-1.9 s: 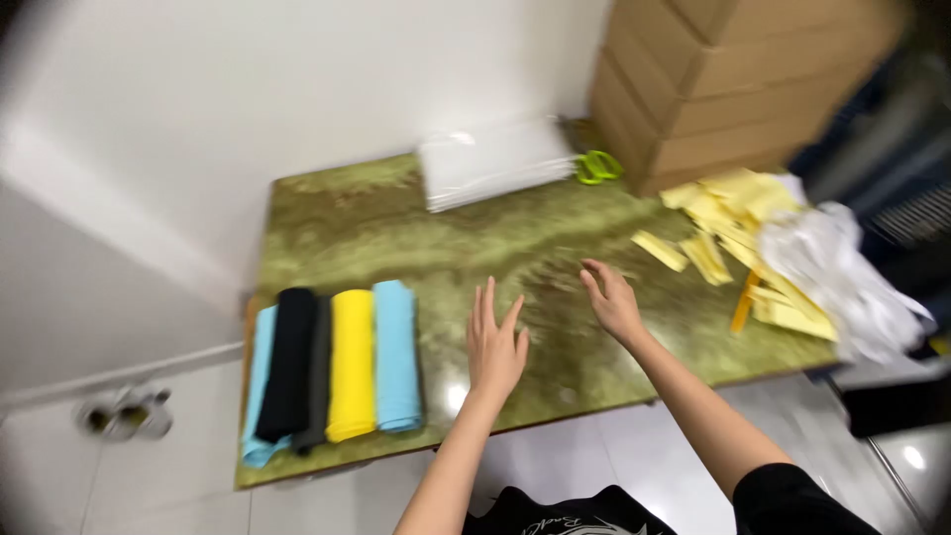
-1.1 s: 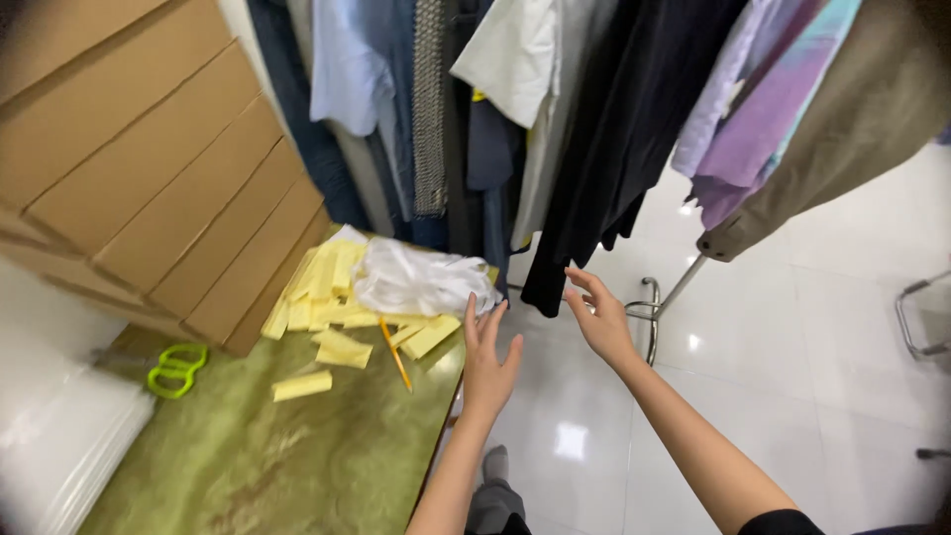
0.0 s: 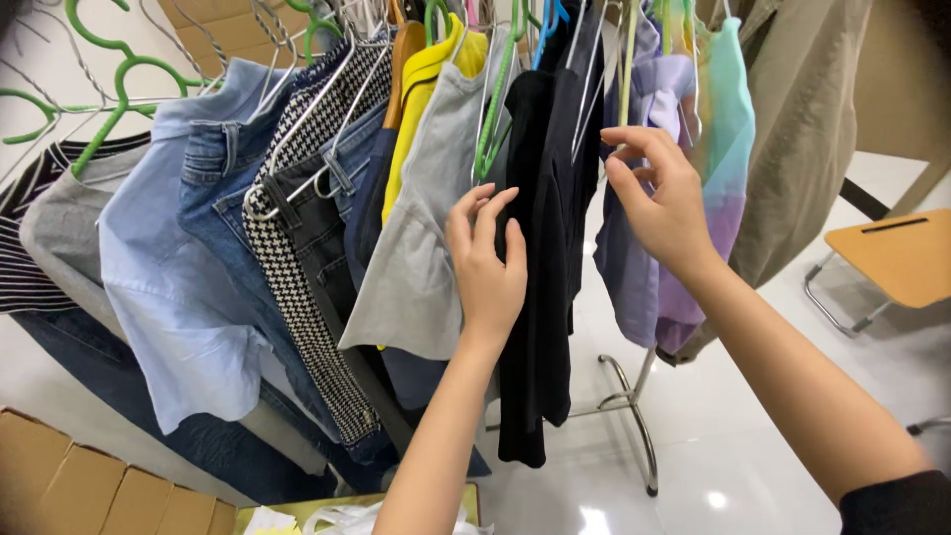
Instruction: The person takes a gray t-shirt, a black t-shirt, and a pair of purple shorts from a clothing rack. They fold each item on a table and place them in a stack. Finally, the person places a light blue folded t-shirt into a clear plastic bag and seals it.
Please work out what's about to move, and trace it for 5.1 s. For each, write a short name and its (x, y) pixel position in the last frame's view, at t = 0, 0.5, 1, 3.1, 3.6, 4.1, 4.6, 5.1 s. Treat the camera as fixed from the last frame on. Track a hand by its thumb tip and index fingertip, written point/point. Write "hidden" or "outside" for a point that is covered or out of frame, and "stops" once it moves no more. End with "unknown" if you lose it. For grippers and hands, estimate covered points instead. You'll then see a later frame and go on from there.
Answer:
light gray t-shirt: (416, 238) (436, 256) (483, 289) (489, 289) (495, 299) (516, 343) (561, 376) (569, 373)
silver wire hanger: (487, 97) (481, 105) (469, 69) hidden hidden (523, 155) (505, 141) (505, 141)
left hand: (512, 221)/(514, 191) (445, 98)/(458, 57) (477, 110)/(466, 119) (473, 211)/(474, 210) (479, 237)/(479, 235) (511, 223)/(516, 229) (537, 258)/(540, 248) (593, 302)/(584, 295)
right hand: (610, 158)/(605, 131) (492, 91)/(488, 84) (465, 89)/(459, 91) unknown

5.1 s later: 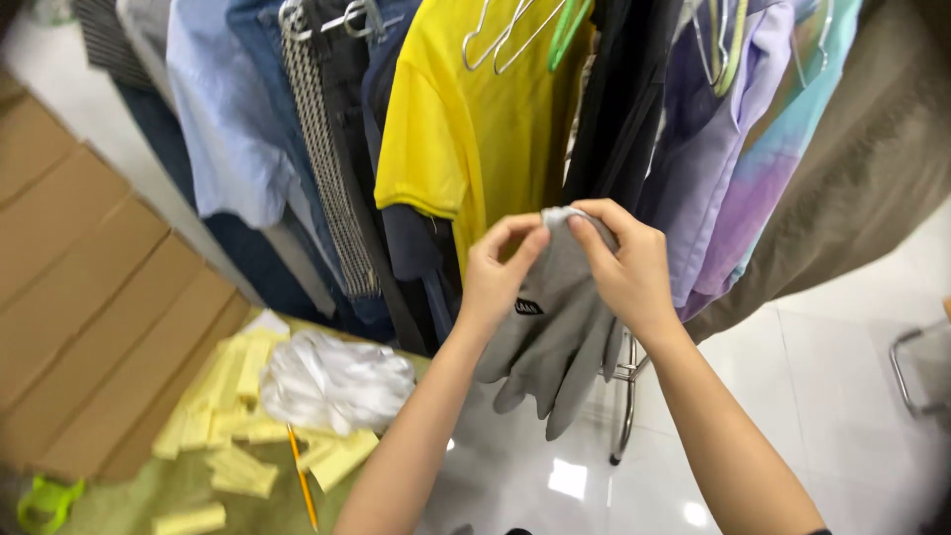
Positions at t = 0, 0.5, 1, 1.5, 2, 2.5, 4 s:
light gray t-shirt: (556, 320) (566, 428) outside outside outside outside outside
left hand: (547, 229)/(545, 221) (529, 471)/(491, 431) outside outside outside outside unknown
right hand: (573, 218)/(566, 212) (550, 328)/(539, 328) (425, 499)/(428, 501) outside outside outside outside

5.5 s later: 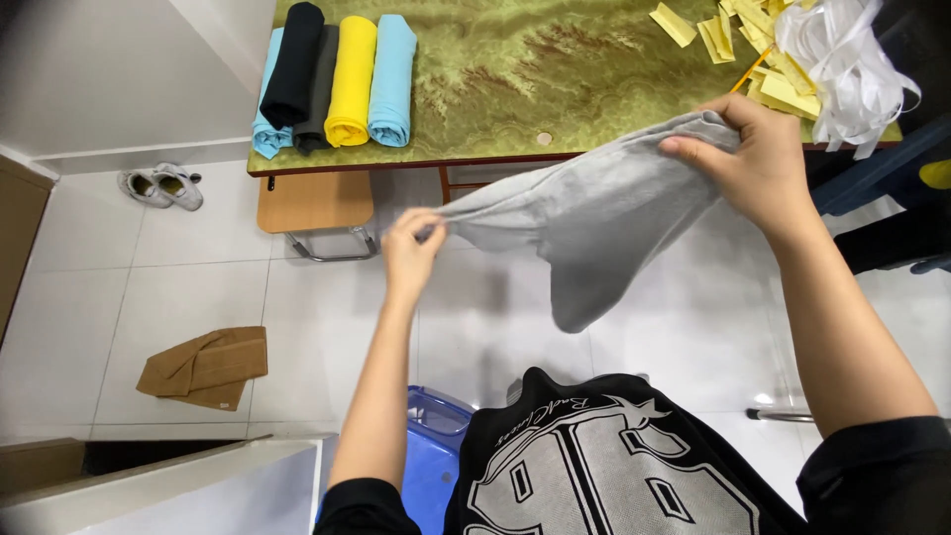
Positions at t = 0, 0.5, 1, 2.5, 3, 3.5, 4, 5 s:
light gray t-shirt: (602, 215) (615, 199) (569, 200) (543, 29) (552, 36) (546, 21) (566, 31) (566, 39)
left hand: (443, 227)/(446, 224) (482, 222)/(475, 235) (450, 240)/(444, 240) outside (456, 21)/(454, 16) (462, 14)/outside (558, 29)/outside outside
right hand: (663, 143)/(685, 128) (735, 96)/(735, 81) (678, 114)/(675, 104) outside outside outside outside outside

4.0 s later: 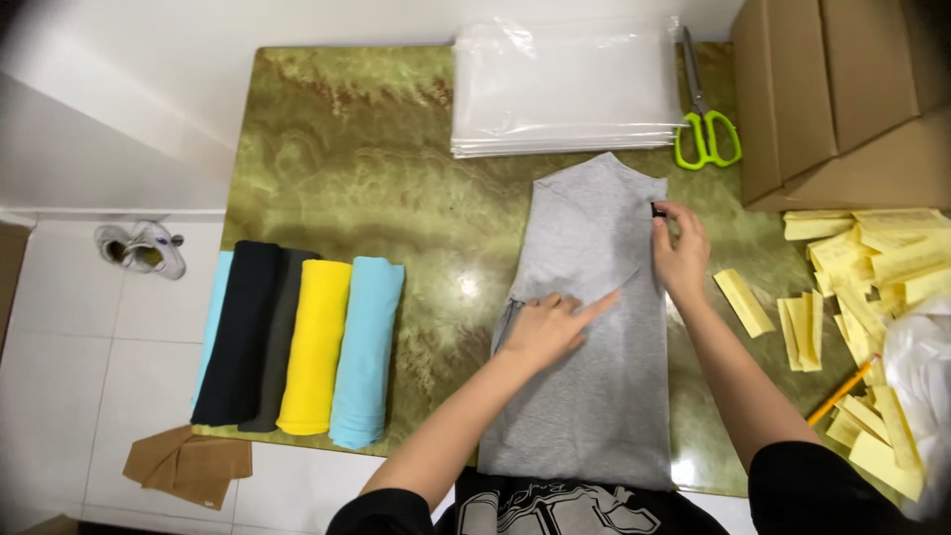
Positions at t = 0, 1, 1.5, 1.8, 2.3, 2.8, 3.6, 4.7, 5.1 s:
light gray t-shirt: (591, 334) (591, 333) (591, 332) (589, 338) (586, 345) (587, 351) (585, 378) (576, 384) (576, 394)
left hand: (581, 335)/(615, 295) (531, 218)/(541, 209) (566, 219)/(545, 213) (554, 234)/(556, 209) (546, 261)/(545, 255) (538, 265)/(542, 242) (530, 308)/(536, 272) (511, 323)/(515, 291) (510, 342)/(511, 329)
right hand: (657, 219)/(656, 205) (676, 232)/(663, 223) (627, 241)/(637, 199) (635, 242)/(635, 222) (636, 277)/(643, 276) (639, 271)/(644, 251) (643, 320)/(644, 286) (626, 316)/(627, 295) (628, 352)/(622, 331)

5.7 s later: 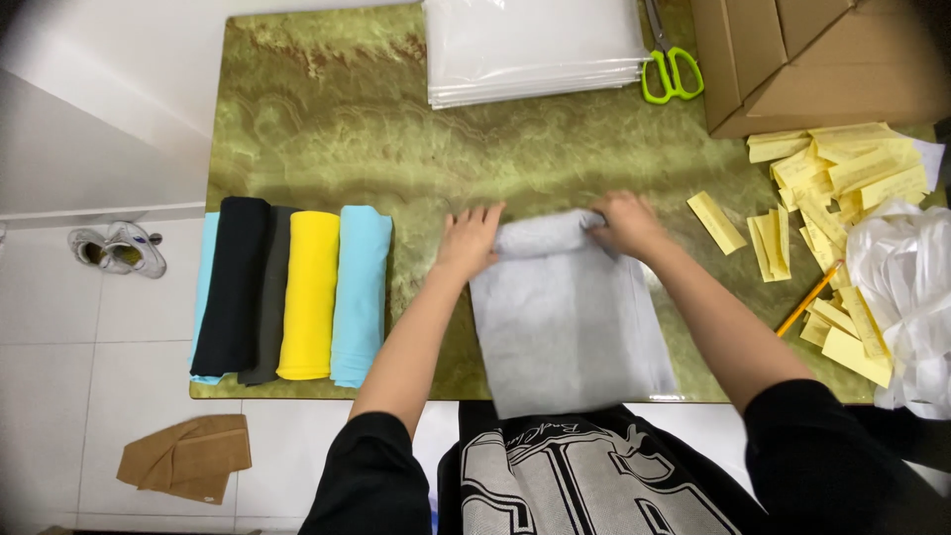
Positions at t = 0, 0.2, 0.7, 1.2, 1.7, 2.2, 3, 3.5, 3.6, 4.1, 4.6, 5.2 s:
light gray t-shirt: (565, 305) (567, 292) (570, 302) (547, 288) (557, 292) (547, 285) (530, 267) (550, 278) (545, 280) (449, 266) (254, 285) (227, 280)
left hand: (495, 259)/(500, 207) (496, 235)/(502, 218) (501, 275)/(508, 257) (500, 270)/(499, 238) (503, 279)/(497, 233) (519, 313)/(503, 271) (491, 299)/(485, 259) (505, 312)/(490, 283) (502, 317)/(474, 286) (422, 334)/(387, 321) (254, 359)/(218, 351) (266, 356)/(248, 326)
right hand: (591, 232)/(590, 216) (599, 220)/(587, 206) (589, 256)/(592, 224) (584, 265)/(573, 225) (570, 270)/(564, 236) (565, 301)/(571, 284) (554, 277)/(553, 245) (590, 275)/(611, 218) (588, 278)/(604, 232) (476, 237)/(493, 205) (269, 228)/(266, 190) (318, 231)/(315, 197)

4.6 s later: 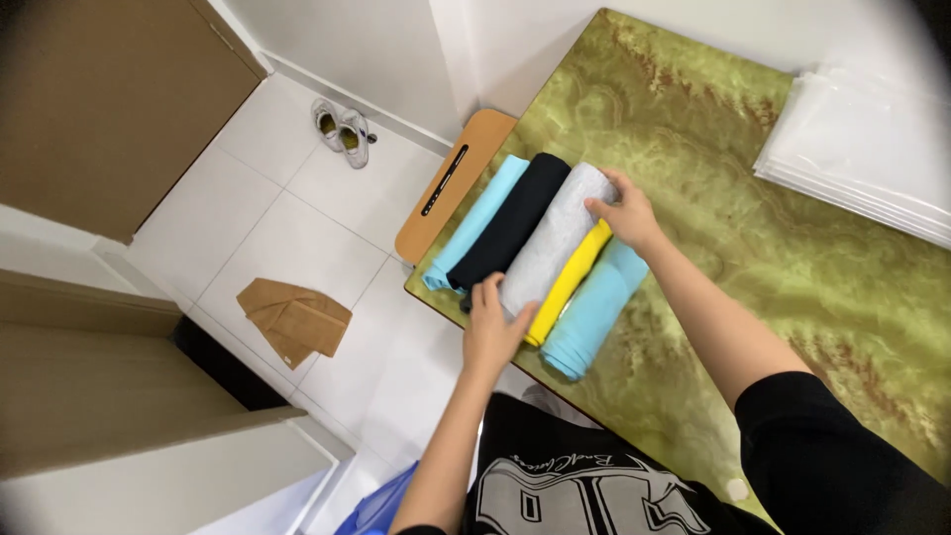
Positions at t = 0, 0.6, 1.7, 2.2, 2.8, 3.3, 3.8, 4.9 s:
left hand: (536, 306)/(503, 279) (540, 310)/(551, 277) outside unknown
right hand: (585, 202)/(600, 169) (624, 229)/(641, 199) unknown

